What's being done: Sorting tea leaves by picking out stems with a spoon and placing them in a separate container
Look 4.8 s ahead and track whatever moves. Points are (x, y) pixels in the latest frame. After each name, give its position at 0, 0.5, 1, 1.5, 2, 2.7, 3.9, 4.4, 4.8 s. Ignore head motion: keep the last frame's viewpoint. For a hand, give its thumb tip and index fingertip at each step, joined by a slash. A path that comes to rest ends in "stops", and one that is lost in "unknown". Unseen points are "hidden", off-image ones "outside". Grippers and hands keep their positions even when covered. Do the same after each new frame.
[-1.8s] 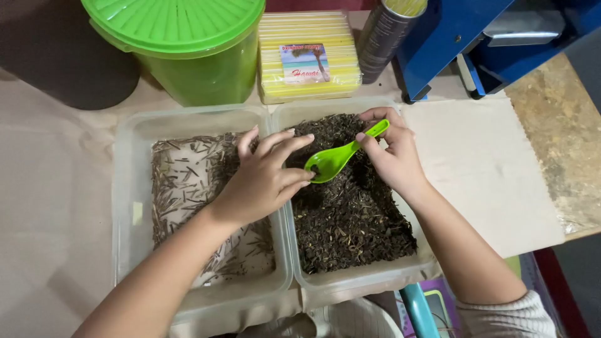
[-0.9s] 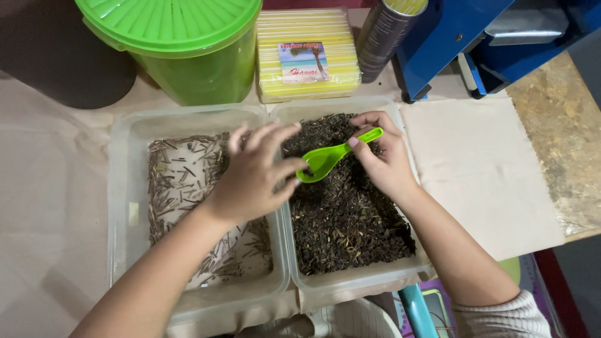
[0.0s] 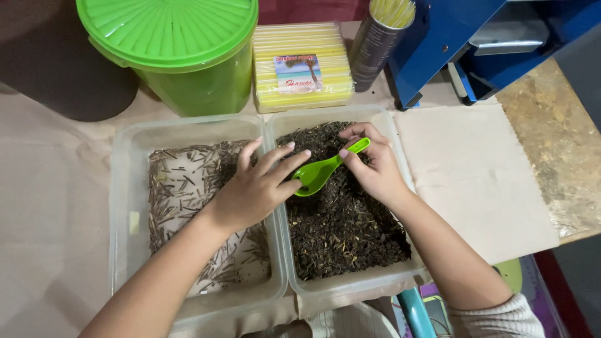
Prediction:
left hand: (286, 184)/(297, 187) (293, 184)/(294, 186) (289, 180)/(292, 183) (269, 168)/(269, 171) (295, 199)/(300, 189) (297, 194)/(301, 176) (310, 209)/(307, 184) (301, 220)/(303, 186) (306, 190)/(299, 181)

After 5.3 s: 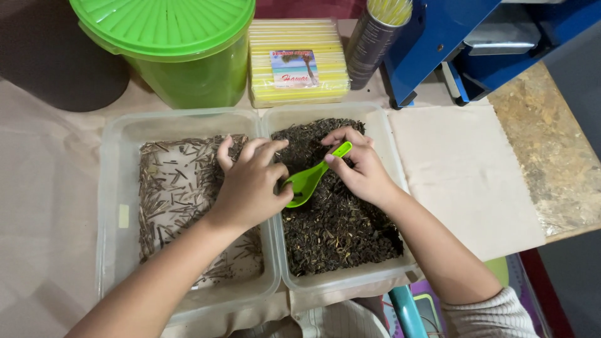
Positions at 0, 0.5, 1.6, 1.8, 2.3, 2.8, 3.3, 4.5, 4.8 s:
green plastic spoon: (315, 175) (316, 152) (350, 189) (362, 156) (345, 143) (349, 144) (341, 150) (319, 162) (337, 186)
left hand: (290, 185)/(284, 182) (259, 160)/(257, 155) (289, 182)/(279, 147) (290, 182)/(278, 146) (289, 182)/(278, 147) (290, 184)/(280, 151) (295, 188)/(300, 166) (251, 155)/(253, 150) (281, 169)/(271, 144)
right hand: (328, 157)/(325, 164) (327, 157)/(326, 152) (359, 190)/(359, 188) (374, 160)/(379, 157) (355, 145)/(362, 145) (367, 139)/(365, 140) (360, 144)/(357, 148) (328, 173)/(329, 160) (340, 188)/(342, 187)

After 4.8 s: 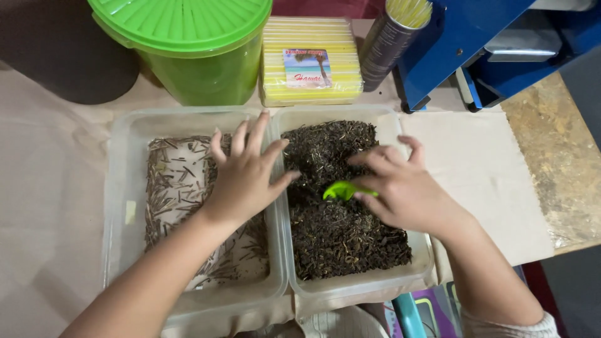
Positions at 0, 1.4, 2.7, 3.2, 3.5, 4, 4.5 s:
green plastic spoon: (349, 191) (342, 158) (365, 166) (383, 168) (385, 219) (377, 153) (396, 161)
left hand: (294, 172)/(284, 146) (304, 184)/(308, 168) (287, 171)/(286, 153) (292, 183)/(288, 166) stops
right hand: (353, 194)/(355, 191) (362, 141)/(361, 154) (362, 169)/(370, 161) (378, 172)/(393, 169) (364, 191)/(379, 195) (379, 154)/(388, 147) (403, 157)/(417, 151)

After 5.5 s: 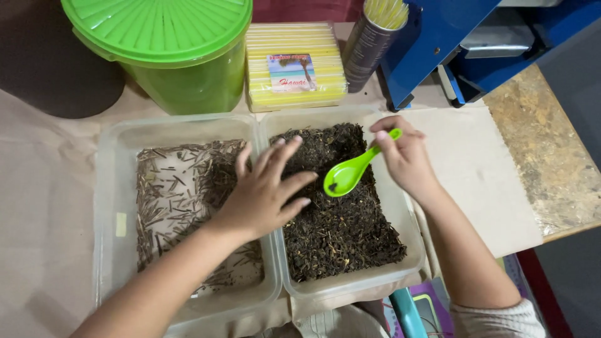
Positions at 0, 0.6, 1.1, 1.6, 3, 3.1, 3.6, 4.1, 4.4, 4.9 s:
green plastic spoon: (357, 166) (332, 177) (335, 159) (324, 158) (349, 169) (340, 180) (317, 175) (329, 190) (321, 186) (326, 228)
left hand: (307, 197)/(312, 174) (311, 211)/(312, 205) (296, 189)/(291, 189) (247, 175)/(249, 156) (281, 184)/(277, 166) (283, 183)/(279, 169) (290, 190)/(277, 166) stops
right hand: (377, 133)/(367, 148) (348, 144)/(340, 162) (339, 151)/(351, 155) (331, 158)/(336, 147) (353, 170)/(364, 170) (338, 184)/(345, 179) (320, 176)/(325, 170) (332, 189)/(338, 186) (320, 177)/(327, 173) (326, 218)/(337, 219)

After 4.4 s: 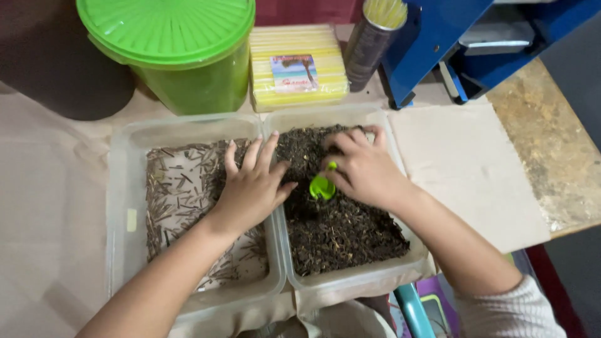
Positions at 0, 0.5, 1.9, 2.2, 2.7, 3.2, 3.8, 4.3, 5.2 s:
green plastic spoon: (325, 183) (330, 223) (344, 244) (341, 180) (335, 147) (329, 156) (326, 182) (318, 167) (362, 179)
left hand: (294, 186)/(285, 166) (296, 184)/(284, 168) (293, 184)/(285, 166) (293, 186)/(284, 169) (293, 186)/(284, 168) (293, 187)/(284, 168) (294, 185)/(284, 167) (290, 185)/(284, 160) (293, 183)/(284, 152)
right hand: (324, 174)/(331, 170) (330, 213)/(341, 214) (340, 237)/(346, 235) (342, 171)/(350, 167) (343, 145)/(344, 139) (332, 163)/(333, 152) (327, 193)/(332, 184) (322, 170)/(328, 166) (372, 188)/(368, 173)

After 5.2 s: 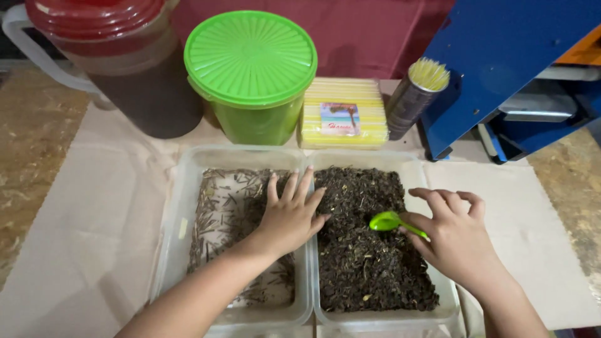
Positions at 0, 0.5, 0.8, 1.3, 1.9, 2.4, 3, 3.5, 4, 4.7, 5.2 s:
green plastic spoon: (396, 223) (396, 252) (384, 231) (384, 215) (345, 212) (356, 263) (378, 190) (373, 205) (373, 193) (379, 176) (380, 187)
left hand: (329, 217)/(324, 187) (328, 217)/(321, 194) (325, 218)/(319, 196) (327, 217)/(322, 190) (325, 216)/(320, 189) (326, 213)/(322, 190) (326, 213)/(320, 190) (328, 211)/(319, 190) (328, 213)/(322, 192) (324, 212)/(320, 193) (333, 216)/(333, 198)
right hand: (406, 233)/(402, 218) (396, 250)/(407, 248) (393, 231)/(398, 226) (391, 213)/(394, 208) (351, 221)/(354, 219) (367, 259)/(367, 256) (388, 196)/(388, 188) (380, 206)/(380, 203) (383, 194)/(378, 188) (389, 176)/(391, 175) (393, 182)/(392, 184)

